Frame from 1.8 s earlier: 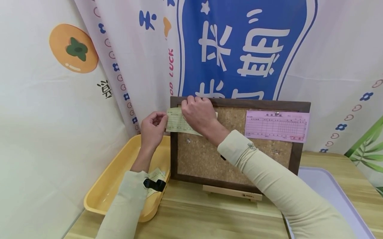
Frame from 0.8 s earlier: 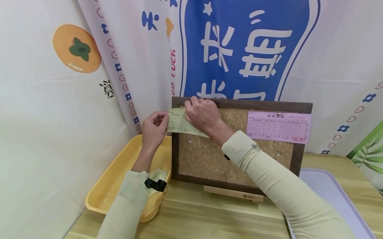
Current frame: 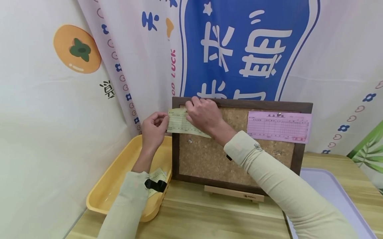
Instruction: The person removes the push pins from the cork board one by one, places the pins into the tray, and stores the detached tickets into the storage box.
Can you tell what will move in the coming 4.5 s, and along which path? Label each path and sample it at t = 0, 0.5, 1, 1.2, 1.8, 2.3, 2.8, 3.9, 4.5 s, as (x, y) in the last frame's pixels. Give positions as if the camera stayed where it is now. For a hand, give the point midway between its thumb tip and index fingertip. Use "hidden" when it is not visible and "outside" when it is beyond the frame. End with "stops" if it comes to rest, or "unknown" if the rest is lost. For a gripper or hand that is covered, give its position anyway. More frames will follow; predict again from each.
pale yellow paper ticket: (192, 123) (193, 123) (190, 125) (186, 128) (173, 141) (151, 146) (136, 159) (144, 182) (144, 182)
left hand: (164, 116) (163, 117) (161, 118) (158, 121) (142, 134) (121, 145) (107, 158) (117, 165) (156, 157)
right hand: (185, 110) (185, 112) (193, 117) (198, 123) (234, 143) (268, 163) (299, 178) (313, 193) (307, 181)

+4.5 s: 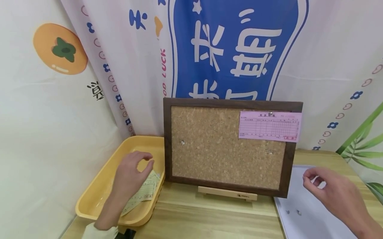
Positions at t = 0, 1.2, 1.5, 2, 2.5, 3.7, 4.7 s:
left hand: (148, 160) (233, 134) (240, 125) (238, 120) stops
right hand: (298, 179) (271, 132) (269, 122) (265, 118) (267, 115) stops

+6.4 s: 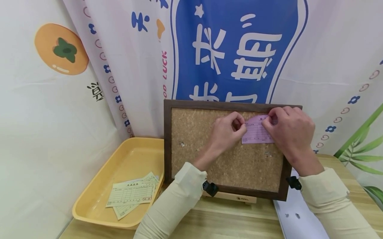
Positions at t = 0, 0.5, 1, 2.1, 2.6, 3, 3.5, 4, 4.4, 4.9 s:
pink paper ticket: (269, 129) (269, 129) (270, 130) (269, 130) (270, 130) (270, 131) (270, 132) (264, 138) (250, 146) (221, 152)
left hand: (238, 125) (238, 125) (238, 125) (238, 126) (237, 126) (238, 126) (236, 127) (230, 128) (215, 134) (188, 142)
right hand: (265, 115) (265, 115) (265, 115) (265, 115) (265, 117) (265, 116) (266, 119) (280, 130) (296, 144) (307, 163)

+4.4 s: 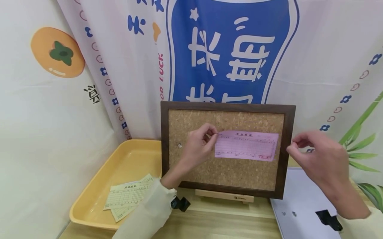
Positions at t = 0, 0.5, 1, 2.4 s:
pink paper ticket: (246, 145) (217, 152) (176, 160) (132, 168)
left hand: (211, 135) (185, 142) (145, 152) (106, 168)
right hand: (290, 143) (301, 162) (304, 178) (300, 192)

